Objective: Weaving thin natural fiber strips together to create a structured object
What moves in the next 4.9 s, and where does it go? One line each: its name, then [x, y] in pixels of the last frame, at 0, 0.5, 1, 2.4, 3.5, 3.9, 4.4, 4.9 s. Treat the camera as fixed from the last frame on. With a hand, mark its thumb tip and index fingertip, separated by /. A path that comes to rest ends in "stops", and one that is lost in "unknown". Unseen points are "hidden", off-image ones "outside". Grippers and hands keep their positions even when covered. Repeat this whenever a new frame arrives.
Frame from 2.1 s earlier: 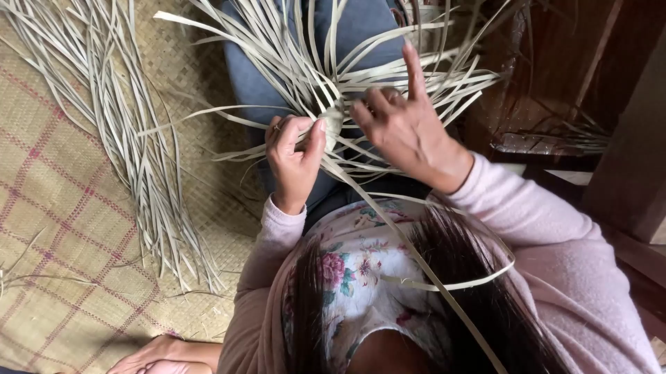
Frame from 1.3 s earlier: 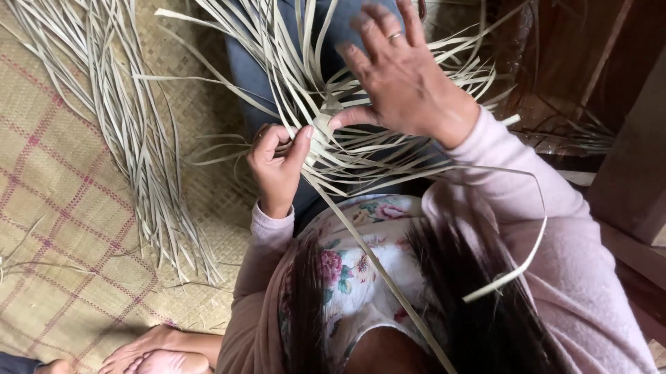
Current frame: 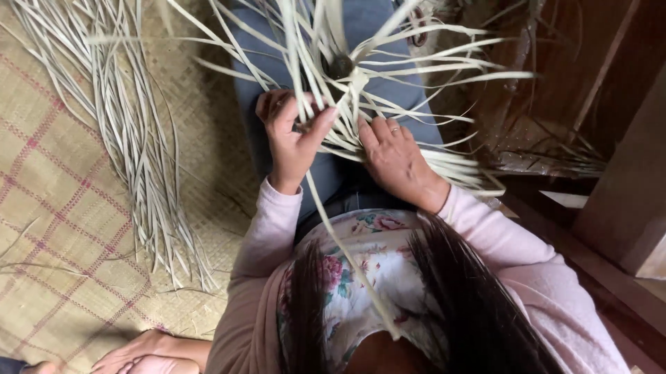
partly woven pale fiber piece with loose strips: [349, 88] [348, 94] [348, 95] [316, 99] [317, 80] [320, 96] stops
left hand: [337, 109]/[324, 101] [342, 108]/[334, 103] [348, 117]/[337, 113] [215, 7]/[220, 6] [302, 51]/[288, 42] [335, 113]/[286, 53] [321, 117]/[268, 72] [305, 96]/[289, 90]
right hand: [368, 154]/[361, 118] [352, 131]/[359, 109] [343, 29]/[326, 36] [393, 144]/[386, 99] [393, 166]/[399, 121] [360, 104]/[345, 73] [337, 101]/[336, 78] [363, 81]/[339, 33]

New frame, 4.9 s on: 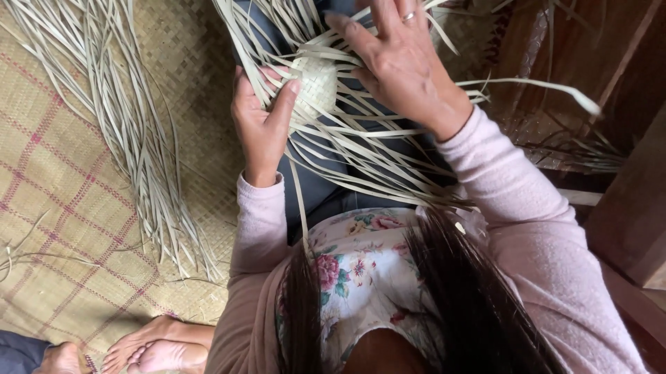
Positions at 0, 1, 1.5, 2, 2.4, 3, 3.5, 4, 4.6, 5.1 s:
partly woven pale fiber piece with loose strips: [312, 87] [334, 95] [338, 93] [332, 85] [334, 87] [333, 80] [329, 78] [321, 76] [315, 89] [330, 56]
left hand: [296, 85]/[279, 79] [345, 96]/[336, 94] [348, 96]/[341, 84] [340, 97]/[338, 89] [324, 75]/[322, 70] [312, 67]/[316, 68] [308, 57]/[316, 49] [305, 32]/[311, 51] [229, 56]/[202, 34] [339, 49]/[277, 4]
right hand: [358, 67]/[330, 15] [358, 92]/[345, 80] [353, 75]/[343, 69] [338, 64]/[327, 56] [357, 76]/[330, 35] [325, 107]/[348, 27] [352, 80]/[355, 36] [381, 68]/[369, 31] [380, 33]/[373, 12] [314, 37]/[311, 23]

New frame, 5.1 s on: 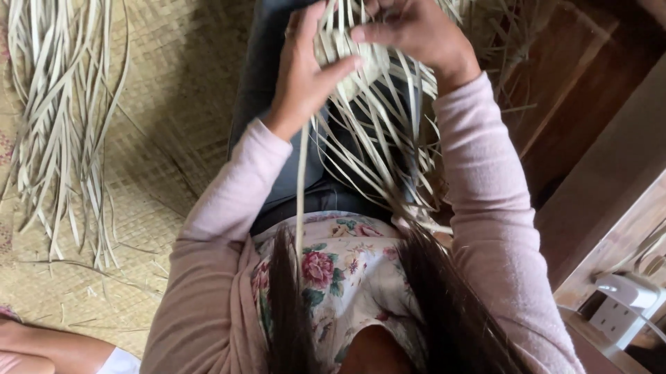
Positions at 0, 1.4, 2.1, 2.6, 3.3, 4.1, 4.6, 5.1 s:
partly woven pale fiber piece with loose strips: [359, 62] [340, 73] [353, 97] [350, 103] [346, 112] [334, 105] [343, 113] [344, 116]
left hand: [363, 61]/outside [326, 87]/[300, 39] [353, 135]/[376, 114] [342, 64]/[309, 85] [312, 123]/[312, 111] [333, 124]/[321, 145] [339, 141]/[336, 139] [335, 135]/[333, 135]
right hand: [356, 40]/[357, 27] [364, 91]/[379, 65] [395, 134]/[395, 97] [351, 164]/[378, 111] [375, 154]/[398, 116] [349, 153]/[346, 144] [382, 150]/[379, 120] [356, 135]/[349, 147]

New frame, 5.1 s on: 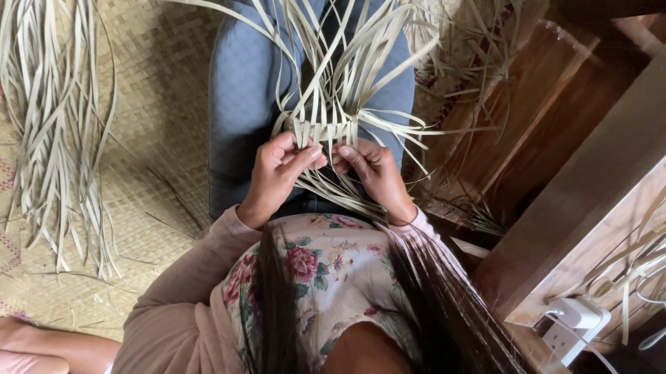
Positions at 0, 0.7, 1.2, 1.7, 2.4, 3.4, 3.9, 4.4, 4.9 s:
partly woven pale fiber piece with loose strips: [327, 131] [330, 127] [327, 129] [326, 134] [337, 143] [320, 146] [331, 146] [318, 147] [320, 153]
left hand: [318, 149]/[317, 149] [317, 148]/[315, 147] [317, 150]/[312, 146] [340, 149]/[336, 135] [342, 153]/[347, 153] [272, 115]/[278, 113] [322, 143]/[324, 141] [313, 142]/[296, 120] [323, 161]/[311, 165]
right hand: [338, 149]/[332, 161] [348, 147]/[364, 119] [339, 147]/[336, 145] [331, 157]/[334, 154] [347, 159]/[332, 139] [338, 149]/[343, 151] [345, 164]/[341, 138] [344, 154]/[330, 142] [333, 148]/[325, 150]

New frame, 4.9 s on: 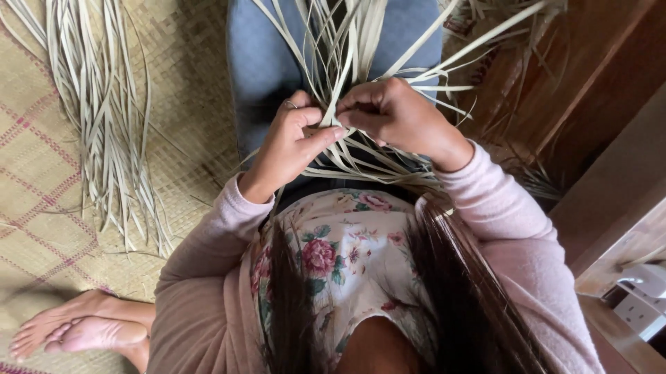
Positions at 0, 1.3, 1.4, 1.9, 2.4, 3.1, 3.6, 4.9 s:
partly woven pale fiber piece with loose strips: [335, 125] [339, 104] [337, 100] [335, 104] [329, 101] [335, 110] [346, 114] [362, 116]
left hand: [341, 133]/[329, 137] [311, 94]/[314, 92] [303, 87]/[308, 83] [311, 86]/[306, 89] [313, 84]/[315, 85] [313, 123]/[312, 117] [323, 122]/[325, 120] [352, 114]/[355, 119]
right hand: [347, 119]/[339, 121] [369, 75]/[379, 69] [379, 77]/[388, 72] [353, 81]/[344, 75] [338, 85]/[336, 78] [356, 90]/[351, 86] [310, 57]/[318, 61] [366, 91]/[360, 89]

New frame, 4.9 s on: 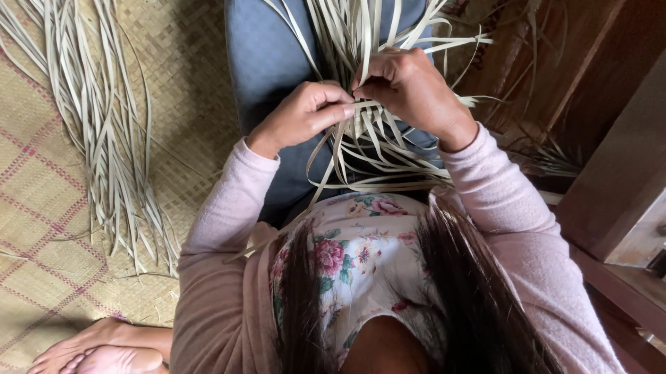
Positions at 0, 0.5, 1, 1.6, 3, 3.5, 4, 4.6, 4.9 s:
left hand: [350, 113]/[354, 118] [349, 114]/[354, 114] [354, 121]/[353, 116] [339, 107]/[339, 114] [355, 120]/[350, 119] [349, 113]/[353, 105] [344, 108]/[342, 110] [356, 119]/[348, 116] [350, 111]/[350, 106]
right hand: [361, 89]/[354, 88] [361, 96]/[360, 94] [362, 101]/[360, 97] [350, 146]/[352, 139] [371, 103]/[362, 95] [349, 120]/[357, 116] [357, 133]/[354, 133] [359, 86]/[356, 84] [388, 110]/[374, 111]

